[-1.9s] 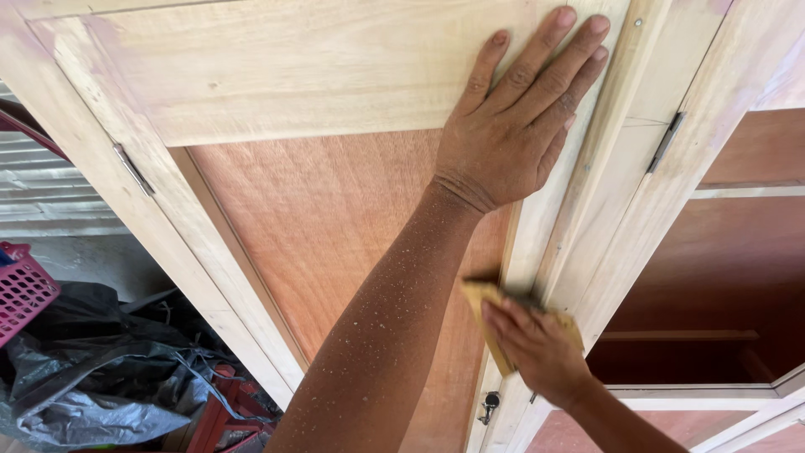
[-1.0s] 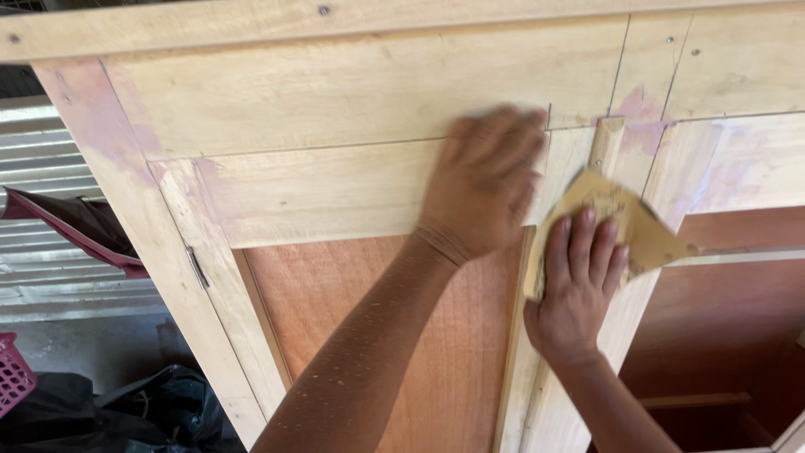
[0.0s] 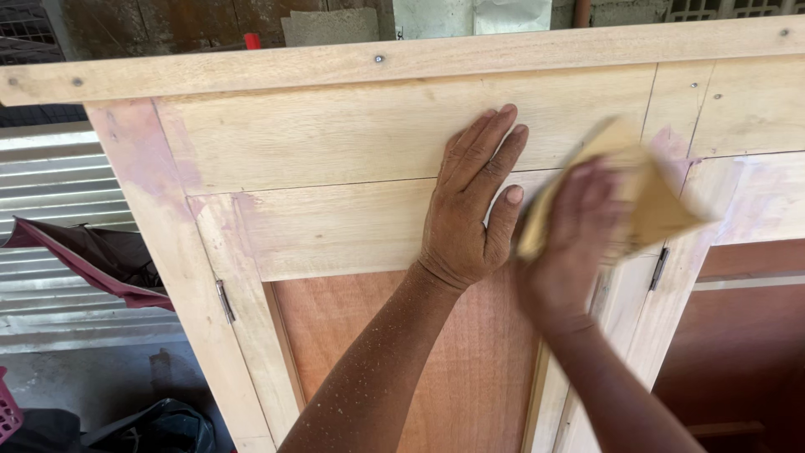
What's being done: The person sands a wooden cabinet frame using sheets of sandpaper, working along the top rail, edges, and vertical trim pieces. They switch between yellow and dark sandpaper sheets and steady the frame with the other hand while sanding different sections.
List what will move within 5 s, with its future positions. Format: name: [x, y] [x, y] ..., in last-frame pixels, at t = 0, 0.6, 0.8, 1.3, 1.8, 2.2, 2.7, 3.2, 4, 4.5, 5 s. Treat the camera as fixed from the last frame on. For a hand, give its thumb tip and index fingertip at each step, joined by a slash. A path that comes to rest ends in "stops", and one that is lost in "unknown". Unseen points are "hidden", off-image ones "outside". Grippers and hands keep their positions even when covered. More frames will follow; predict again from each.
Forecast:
sandpaper sheet with yellow back and dark grit: [613, 198] [559, 167] [546, 245] [541, 263] [564, 138] [576, 202] [555, 221] [559, 181] [443, 192] [466, 218] [457, 222]
left hand: [518, 181]/[524, 133] [466, 174]/[467, 128] [469, 172]/[468, 127] [473, 175]/[472, 131] [471, 145]/[475, 98] [455, 136]/[461, 99] [459, 139]/[467, 103] [380, 132]/[398, 101] [356, 145]/[366, 111] [355, 146]/[364, 114] [349, 145]/[358, 115]
right hand: [525, 225]/[564, 165] [538, 232]/[541, 179] [539, 270]/[537, 218] [537, 289]/[528, 235] [505, 200]/[519, 140] [541, 241]/[556, 190] [541, 256]/[550, 203] [516, 220]/[517, 167] [425, 223]/[421, 174] [462, 251]/[449, 205] [459, 255]/[450, 212]

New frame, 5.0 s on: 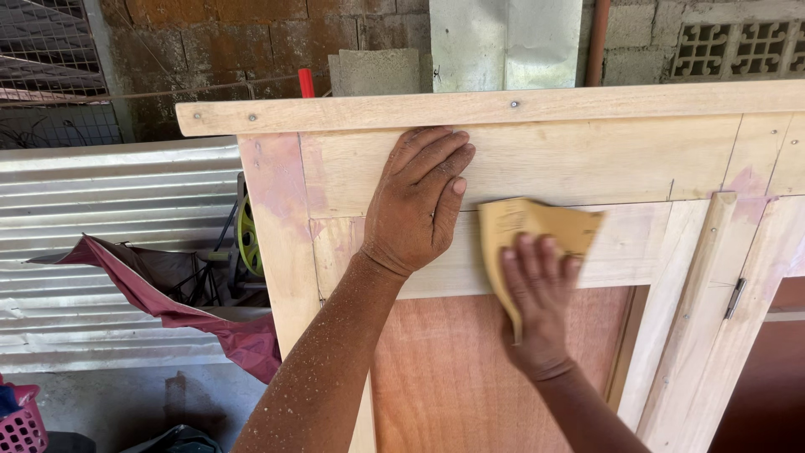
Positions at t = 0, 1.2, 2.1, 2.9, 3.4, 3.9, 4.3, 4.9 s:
sandpaper sheet with yellow back and dark grit: [533, 249] [604, 255] [518, 279] [564, 262] [447, 298] [461, 272] [482, 235] [631, 190]
left hand: [464, 176]/[471, 150] [469, 182]/[472, 156] [426, 185]/[432, 158] [416, 183]/[426, 160] [411, 186]/[423, 160] stops
right hand: [530, 281]/[530, 239] [525, 285]/[558, 252] [473, 303]/[480, 268] [509, 292]/[521, 257] [436, 323]/[430, 293] [454, 299]/[444, 267] [470, 268]/[468, 228] [576, 228]/[590, 183]

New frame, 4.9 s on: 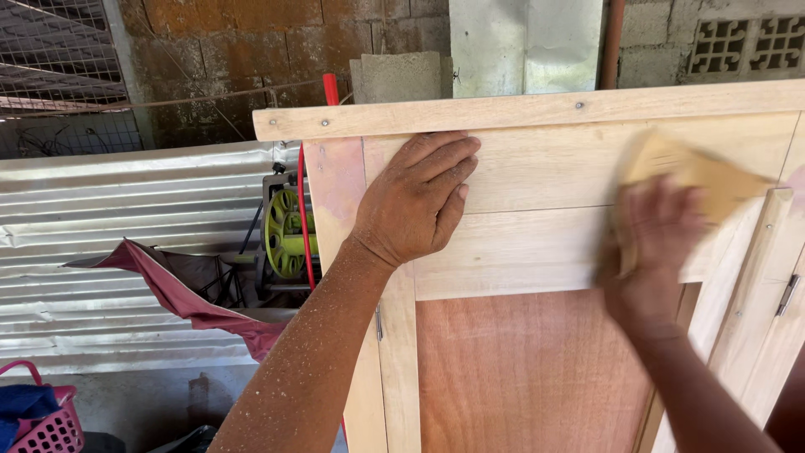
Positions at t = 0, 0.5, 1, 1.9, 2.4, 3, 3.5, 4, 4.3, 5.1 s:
sandpaper sheet with yellow back and dark grit: [679, 189] [696, 186] [742, 176] [521, 209] [463, 238] [430, 258] [399, 285] [416, 254] [415, 221] [527, 105]
left hand: [463, 188]/[473, 161] [461, 186]/[472, 162] [464, 189]/[473, 162] [461, 183]/[470, 156] [412, 141]/[441, 145] [408, 150]/[433, 151] [404, 150]/[429, 156] [398, 194]/[422, 183] [441, 306]/[457, 207] [527, 154]/[570, 86]
right hand: [620, 227]/[636, 182] [632, 228]/[648, 181] [667, 221]/[695, 177] [493, 263]/[481, 217] [432, 285]/[427, 237] [414, 297]/[384, 258] [383, 309]/[349, 275] [390, 296]/[361, 280] [435, 266]/[427, 250] [640, 169]/[717, 134]

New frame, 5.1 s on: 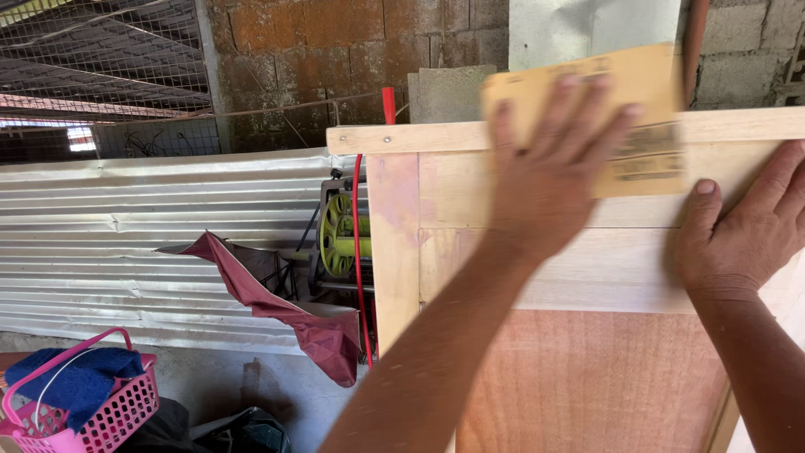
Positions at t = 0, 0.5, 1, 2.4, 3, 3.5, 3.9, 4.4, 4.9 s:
sandpaper sheet with yellow back and dark grit: [582, 123] [438, 129] [577, 128] [361, 126] [312, 127] [330, 95] [336, 90] [338, 78] [339, 99]
left hand: [580, 171]/[629, 106] [464, 163]/[490, 97] [562, 157]/[630, 99] [394, 158]/[404, 113] [316, 132]/[351, 163] [339, 122]/[324, 99] [349, 124]/[335, 99] [352, 125]/[332, 90] [338, 118]/[348, 126]
right hand: [707, 191]/[801, 156] [697, 191]/[790, 147] [691, 194]/[779, 156] [502, 210]/[547, 153] [499, 214]/[538, 153] stops

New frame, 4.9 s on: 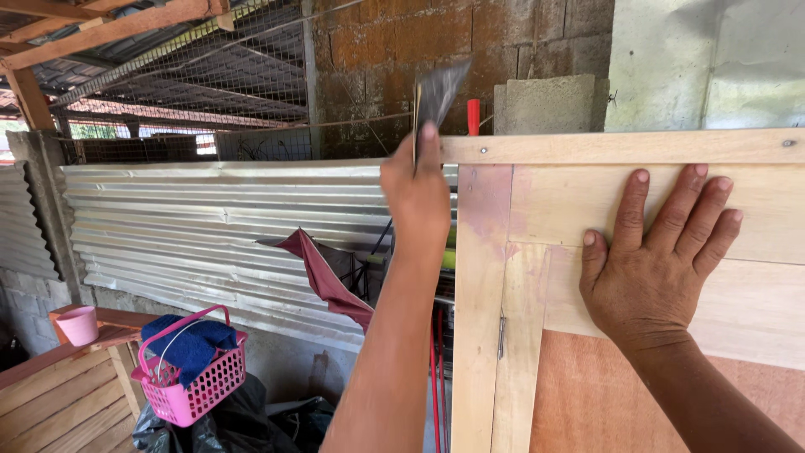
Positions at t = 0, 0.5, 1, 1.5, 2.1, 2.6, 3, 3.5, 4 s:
sandpaper sheet with yellow back and dark grit: [435, 111] [414, 148] [408, 143] [406, 133] [407, 165] [408, 166] [408, 175] stops
left hand: [433, 129]/[440, 137] [420, 158]/[437, 163] [418, 161]/[442, 159] [412, 160]/[440, 160] [401, 167]/[431, 165] [395, 166]/[423, 165] [395, 173]/[415, 164] [390, 160]/[409, 144] [395, 155]/[412, 139]

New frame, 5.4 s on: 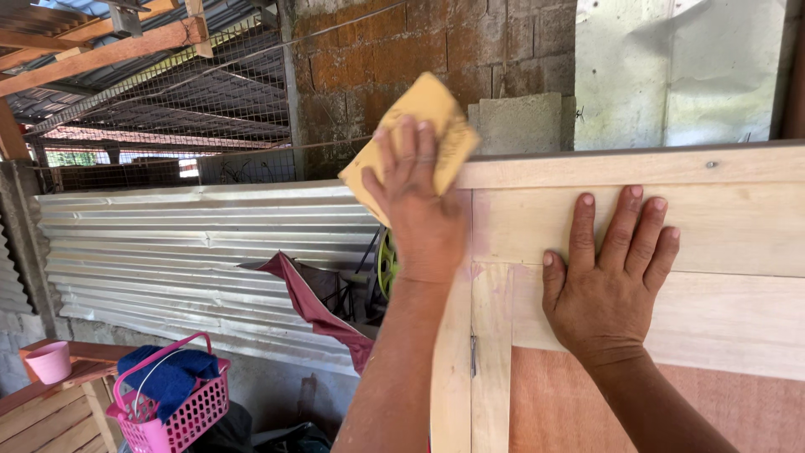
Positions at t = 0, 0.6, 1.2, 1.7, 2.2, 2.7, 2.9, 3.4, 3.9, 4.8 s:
sandpaper sheet with yellow back and dark grit: [410, 148] [555, 151] [386, 164] [390, 174] [389, 175] [438, 244] [441, 233] [453, 293] [465, 314] [465, 305]
left hand: [457, 189]/[436, 129] [560, 201]/[559, 141] [381, 168]/[405, 170] [387, 167]/[410, 165] [385, 176]/[410, 181] [446, 276]/[428, 223] [436, 285]/[430, 224] [471, 323]/[473, 262] [485, 329]/[488, 274] [478, 332]/[503, 286]
right hand: [550, 252]/[589, 195] [550, 252]/[593, 194] [553, 252]/[595, 192] [555, 252]/[595, 193] [556, 253]/[597, 193] [556, 252]/[596, 193] [556, 252]/[597, 193] [555, 253]/[595, 194] [556, 253]/[594, 194] [590, 258]/[596, 205]

